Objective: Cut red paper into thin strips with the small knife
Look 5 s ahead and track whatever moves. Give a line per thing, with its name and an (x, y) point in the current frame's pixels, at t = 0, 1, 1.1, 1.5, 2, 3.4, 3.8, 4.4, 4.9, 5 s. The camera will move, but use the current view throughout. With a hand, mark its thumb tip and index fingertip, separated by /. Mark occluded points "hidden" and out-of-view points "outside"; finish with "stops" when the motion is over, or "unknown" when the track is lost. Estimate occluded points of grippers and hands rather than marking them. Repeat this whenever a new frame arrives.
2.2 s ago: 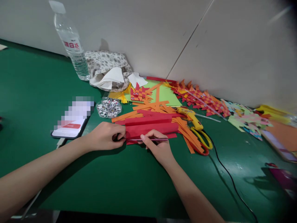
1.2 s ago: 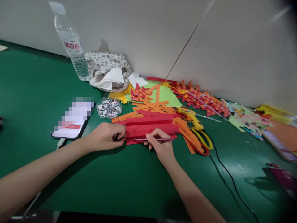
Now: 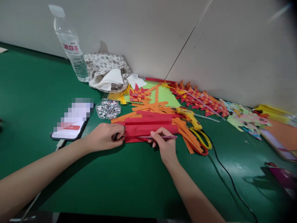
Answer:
small pink craft knife: (158, 137) (165, 135) (166, 135) (157, 136) (161, 136) (158, 138) (155, 140) (169, 136) (176, 135) (180, 135)
creased red paper sheet: (150, 131) (150, 131) (150, 131) (150, 131) (150, 132) (136, 138) (143, 154) (153, 142) (161, 140) (164, 138)
thin red paper strip: hidden hidden hidden hidden hidden hidden (137, 163) (134, 149) (135, 148) (180, 118)
left hand: (120, 137)/(115, 138) (122, 137)/(115, 139) (122, 137)/(115, 138) (122, 137)/(115, 138) (121, 137)/(115, 138) (127, 121)/(124, 125) (135, 131)/(128, 138) (139, 141)/(134, 144) (134, 130)/(134, 133) (128, 119)/(128, 111)
right hand: (151, 131)/(154, 139) (158, 129)/(161, 138) (159, 129)/(162, 137) (150, 131)/(154, 138) (153, 130)/(156, 137) (145, 145)/(150, 134) (143, 146)/(148, 137) (153, 131)/(164, 129) (163, 126)/(170, 127) (168, 125)/(175, 126)

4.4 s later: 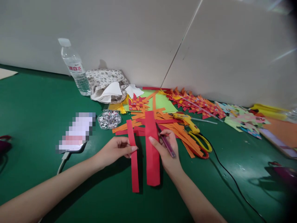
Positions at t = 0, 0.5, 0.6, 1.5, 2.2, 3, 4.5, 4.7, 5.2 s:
small pink craft knife: (166, 142) (173, 140) (176, 140) (165, 141) (158, 150) (170, 140) (160, 140) (160, 139) (165, 134)
creased red paper sheet: (152, 149) (159, 146) (162, 144) (134, 151) (137, 144) (142, 140) (140, 141) (142, 141) (144, 142)
thin red paper strip: (134, 156) (133, 154) (168, 126) stops
left hand: (139, 149)/(134, 152) (133, 139)/(134, 141) (128, 128)/(127, 120) (123, 143)/(125, 140) (131, 152)/(134, 151) (127, 143)/(127, 129) (127, 142)/(134, 128) (129, 145)/(139, 135) (140, 147)/(140, 135)
right hand: (151, 139)/(161, 135) (160, 133)/(167, 133) (164, 131)/(171, 132) (157, 133)/(155, 132) (148, 150)/(149, 146) (165, 140)/(162, 134) (151, 144)/(153, 135) (152, 143)/(153, 134) (151, 143)/(157, 130)

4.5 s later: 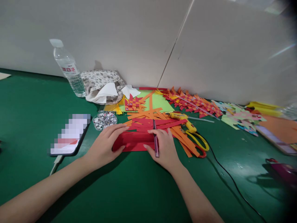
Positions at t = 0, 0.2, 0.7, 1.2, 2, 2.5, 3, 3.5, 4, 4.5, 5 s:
small pink craft knife: (156, 139) (156, 139) (160, 134) (162, 134) (174, 138) (169, 138) (174, 134) (170, 136) (171, 136) (173, 135) (160, 138)
creased red paper sheet: (135, 141) (138, 142) (140, 142) (140, 145) (141, 144) (141, 142) (140, 139) (141, 140) (142, 135) (145, 142) (145, 142)
left hand: (123, 143)/(128, 129) (124, 146)/(134, 135) (135, 147)/(136, 136) (137, 147)/(131, 144) (136, 146)/(140, 137) (134, 146)/(134, 144) (133, 144)/(139, 134) (128, 149)/(134, 133) (125, 130)/(120, 120) (130, 146)/(134, 138) (128, 148)/(133, 135)
right hand: (147, 144)/(148, 135) (148, 143)/(148, 134) (147, 143)/(153, 130) (150, 141)/(155, 129) (168, 135)/(165, 141) (157, 137)/(160, 142) (163, 133)/(164, 135) (160, 134)/(163, 140) (161, 132)/(164, 139) (162, 132)/(165, 139) (146, 139)/(152, 142)

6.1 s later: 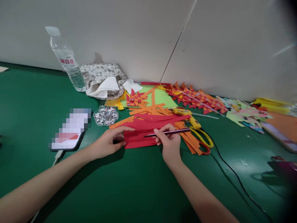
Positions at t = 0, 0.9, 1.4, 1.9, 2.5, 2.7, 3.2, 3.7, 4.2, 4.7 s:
small pink craft knife: (168, 133) (206, 130) (193, 131) (192, 130) (193, 129) (190, 130) (166, 137) (162, 137) (171, 143) (178, 138)
creased red paper sheet: (148, 136) (147, 126) (149, 125) (148, 126) (150, 128) (143, 131) (142, 134) (142, 137) (140, 126) (156, 121)
left hand: (126, 144)/(134, 132) (126, 134)/(126, 125) (128, 131)/(126, 125) (128, 132)/(126, 125) (128, 133)/(124, 130) (123, 129)/(117, 122) (120, 128)/(130, 127) (128, 140)/(131, 122) (124, 125)/(123, 127) (135, 149)/(143, 132)
right hand: (155, 128)/(160, 134) (200, 115)/(192, 117) (174, 121)/(187, 120) (174, 121)/(188, 118) (176, 120)/(185, 118) (170, 126)/(180, 119) (150, 140)/(157, 132) (154, 136)/(156, 133) (155, 136)/(162, 137) (163, 125)/(174, 128)

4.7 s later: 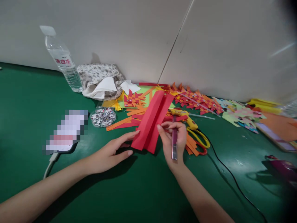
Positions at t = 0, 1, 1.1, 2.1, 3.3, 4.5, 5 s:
small pink craft knife: (174, 139) (160, 146) (161, 147) (156, 134) (162, 138) (180, 137) (176, 145)
creased red paper sheet: (153, 122) (143, 134) (143, 135) (144, 138) stops
left hand: (132, 151)/(140, 133) (125, 139)/(128, 136) (124, 138)/(129, 133) (126, 143)/(129, 142) (125, 144)/(130, 143) (124, 143)/(131, 142) (125, 142)/(128, 142)
right hand: (160, 126)/(170, 129) (155, 142)/(152, 143) (153, 144)/(151, 145) (143, 133)/(150, 137) (147, 137)/(155, 141) (165, 137)/(172, 140) (163, 139)/(163, 139)

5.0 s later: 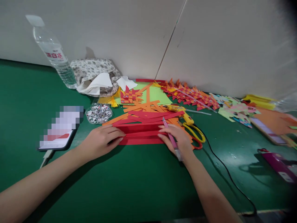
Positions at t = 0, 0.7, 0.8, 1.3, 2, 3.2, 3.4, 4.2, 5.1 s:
small pink craft knife: (172, 139) (164, 143) (167, 143) (165, 143) (189, 137) (175, 136) (175, 136) (182, 135) (192, 133)
left hand: (120, 138)/(124, 137) (119, 136)/(125, 134) (119, 135)/(123, 133) (120, 140)/(125, 136) (120, 139)/(126, 137) (114, 141)/(133, 140) (115, 139)/(130, 140) (116, 139)/(127, 142) (115, 139)/(127, 141)
right hand: (159, 134)/(159, 134) (160, 135)/(158, 138) (159, 135)/(162, 137) (158, 137)/(161, 140) (174, 130)/(166, 132) (158, 132)/(165, 138) (158, 132)/(165, 138) (164, 132)/(171, 138) (173, 132)/(180, 136)

